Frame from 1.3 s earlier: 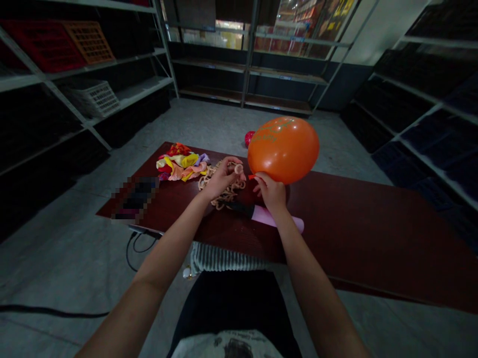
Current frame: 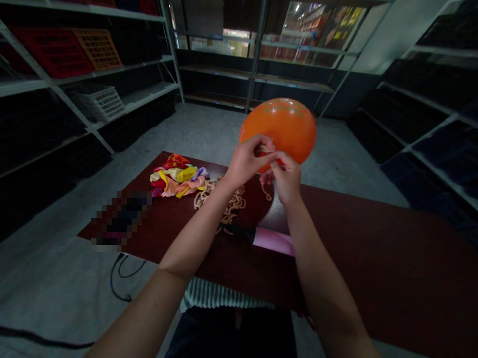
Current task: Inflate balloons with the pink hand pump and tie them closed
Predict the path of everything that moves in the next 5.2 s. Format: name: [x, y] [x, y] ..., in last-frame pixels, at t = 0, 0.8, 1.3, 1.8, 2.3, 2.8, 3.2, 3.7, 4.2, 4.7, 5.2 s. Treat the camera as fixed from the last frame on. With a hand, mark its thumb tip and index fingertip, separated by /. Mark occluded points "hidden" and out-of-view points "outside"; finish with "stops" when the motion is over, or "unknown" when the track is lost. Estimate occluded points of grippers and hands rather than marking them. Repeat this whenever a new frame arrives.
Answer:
orange printed balloon: [279, 131] [272, 144] [264, 138] [274, 136] [275, 152] [296, 120] [300, 123] [268, 129] [257, 148] [287, 144] [277, 147]
beige curly balloon tie: [263, 150] [268, 139] [280, 153] [285, 160] [271, 151] [266, 160] [272, 166] [291, 170] [293, 174] [282, 166] [270, 160]
left hand: [280, 154]/[275, 149] [266, 144]/[271, 140] [275, 155]/[282, 154] [277, 152]/[277, 156] [269, 140]/[265, 144] [275, 142]/[275, 142] [283, 148]/[284, 147] [287, 169]/[285, 168] [295, 173]/[291, 178] [278, 165]/[287, 155] [269, 151]/[268, 153]
right hand: [270, 156]/[265, 157] [266, 155]/[261, 157] [273, 154]/[264, 153] [277, 150]/[270, 140] [293, 146]/[277, 164] [257, 164]/[256, 164] [270, 162]/[263, 169] [292, 155]/[291, 169] [289, 159]/[290, 171] [285, 161]/[286, 175] [277, 160]/[274, 159]

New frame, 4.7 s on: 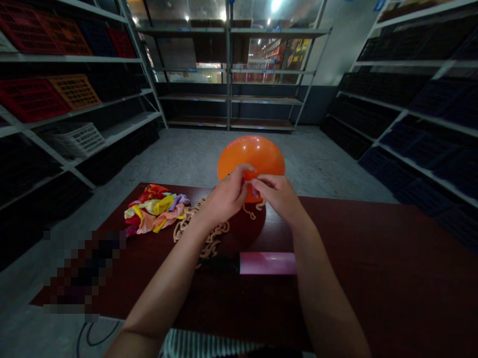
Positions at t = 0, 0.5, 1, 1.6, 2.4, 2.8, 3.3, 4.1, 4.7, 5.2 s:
orange printed balloon: [252, 164] [245, 168] [249, 172] [246, 171] [246, 177] [248, 175] [238, 157] [257, 157] [252, 157] [236, 136]
beige curly balloon tie: [252, 186] [241, 181] [233, 177] [243, 190] [234, 171] [245, 172] [230, 167] [240, 176] [244, 174] [225, 160]
left hand: [247, 186]/[254, 175] [238, 172]/[237, 174] [239, 169]/[233, 174] [248, 183]/[252, 182] [235, 162]/[230, 173] [240, 169]/[250, 172] [247, 178]/[252, 173] [239, 171]/[240, 180] [244, 175]/[246, 176] [248, 178]/[242, 177]
right hand: [252, 181]/[256, 195] [246, 181]/[244, 179] [244, 189]/[239, 189] [244, 185]/[240, 184] [232, 184]/[231, 184] [243, 177]/[241, 179] [252, 175]/[248, 175] [245, 178]/[238, 176] [247, 172]/[247, 174] [244, 176]/[241, 182]

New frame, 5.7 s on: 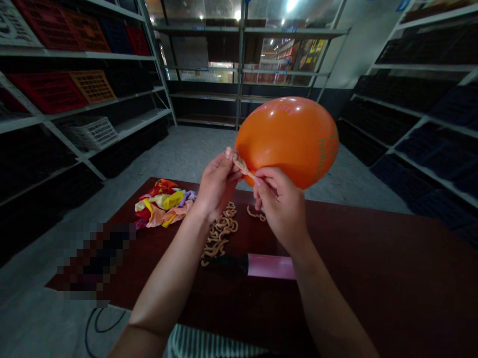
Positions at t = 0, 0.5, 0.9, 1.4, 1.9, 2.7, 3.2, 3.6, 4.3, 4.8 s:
orange printed balloon: [287, 143] [288, 144] [278, 129] [267, 140] [274, 124] [286, 125] [260, 127] [275, 131] [267, 197] [267, 197]
beige curly balloon tie: [244, 169] [253, 167] [237, 172] [247, 172] [238, 174] [250, 177] [263, 165] [253, 123] hidden hidden
left hand: [234, 146]/[238, 165] [257, 165]/[261, 168] [221, 145]/[235, 157] [234, 150]/[245, 166] [217, 144]/[226, 163] [249, 161]/[256, 169] [263, 152]/[266, 157] [267, 158]/[271, 153] [176, 207]/[179, 197] [181, 216]/[180, 214]
right hand: [255, 180]/[253, 180] [260, 176]/[256, 176] [251, 185]/[247, 189] [258, 181]/[251, 185] [251, 187]/[248, 194] [253, 189]/[251, 193] [265, 180]/[260, 171] [273, 179]/[268, 173] [255, 243]/[253, 235] [252, 264]/[260, 247]

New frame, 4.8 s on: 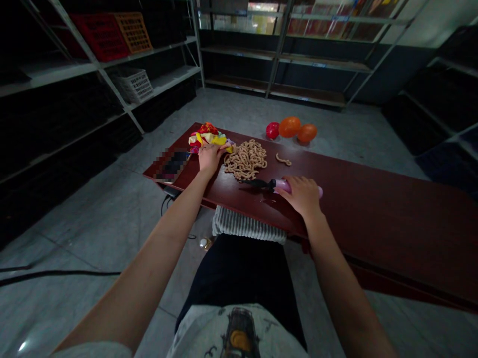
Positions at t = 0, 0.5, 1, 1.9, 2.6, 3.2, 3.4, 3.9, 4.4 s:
pink hand pump: [282, 187] [282, 179] [286, 173] [287, 176] [284, 178] [285, 178] [285, 178] [287, 177] [291, 176]
peach balloon: hidden [209, 150] [211, 144] [252, 128] [253, 129] [257, 132] [260, 131] [261, 133] [263, 134]
left hand: [224, 150]/[221, 150] [217, 153]/[217, 147] [213, 142]/[211, 144] [255, 128]/[260, 121] [256, 128]/[260, 121] [265, 131]/[266, 125] [268, 131]/[270, 127] [270, 134]/[271, 130] [273, 137]/[276, 134]
right hand: [276, 186]/[283, 180] [275, 183]/[284, 171] [283, 157]/[276, 168] [288, 161]/[273, 174] [285, 163]/[272, 177] [285, 163]/[271, 178] [286, 163]/[272, 178] [288, 161]/[273, 177] [292, 159]/[274, 172]

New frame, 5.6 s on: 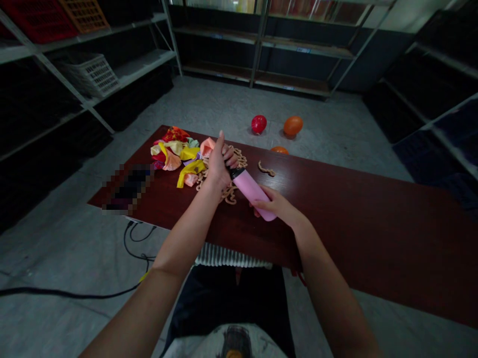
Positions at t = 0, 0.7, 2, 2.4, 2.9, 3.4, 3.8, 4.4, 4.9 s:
pink hand pump: [249, 189] [247, 187] [250, 177] [248, 178] [258, 172] [253, 172] [249, 177] [260, 172] [250, 174]
peach balloon: [208, 147] [102, 105] [161, 119] [121, 106] [196, 117] [189, 124] [139, 114] [202, 110] [169, 112]
left hand: [223, 130]/[226, 150] [155, 101]/[158, 126] [199, 121]/[202, 139] [166, 105]/[171, 125] [227, 122]/[229, 138] [219, 127]/[224, 143] [176, 111]/[181, 128] [231, 118]/[234, 137] [206, 118]/[208, 134]
right hand: [250, 204]/[248, 192] [252, 199]/[254, 179] [255, 189]/[259, 174] [255, 189]/[259, 174] [260, 185]/[266, 170] [256, 186]/[262, 170] [254, 189]/[258, 174] [259, 185]/[266, 170] [254, 187]/[260, 172]

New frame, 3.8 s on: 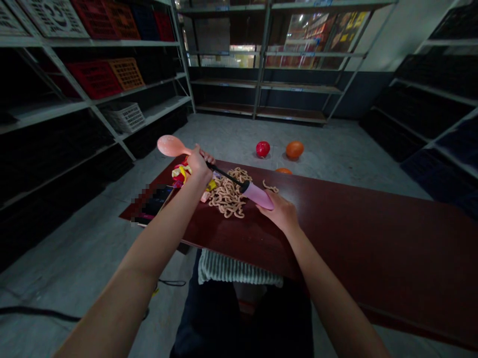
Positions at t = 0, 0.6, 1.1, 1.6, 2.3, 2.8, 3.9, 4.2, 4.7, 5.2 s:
pink hand pump: [254, 193] [263, 188] [255, 190] [257, 190] [264, 187] [256, 192] [261, 186] [257, 191] [262, 188] [258, 189]
peach balloon: [171, 146] [216, 142] [193, 144] [168, 133] [223, 142] [183, 139] [216, 141] [181, 136] [189, 123] [211, 151]
left hand: [197, 143]/[200, 155] [238, 146]/[241, 161] [218, 147]/[220, 159] [184, 127]/[198, 143] [242, 147]/[248, 160] [205, 137]/[212, 151] [237, 145]/[241, 158] [207, 138]/[213, 152] [214, 126]/[219, 143] [232, 153]/[237, 164]

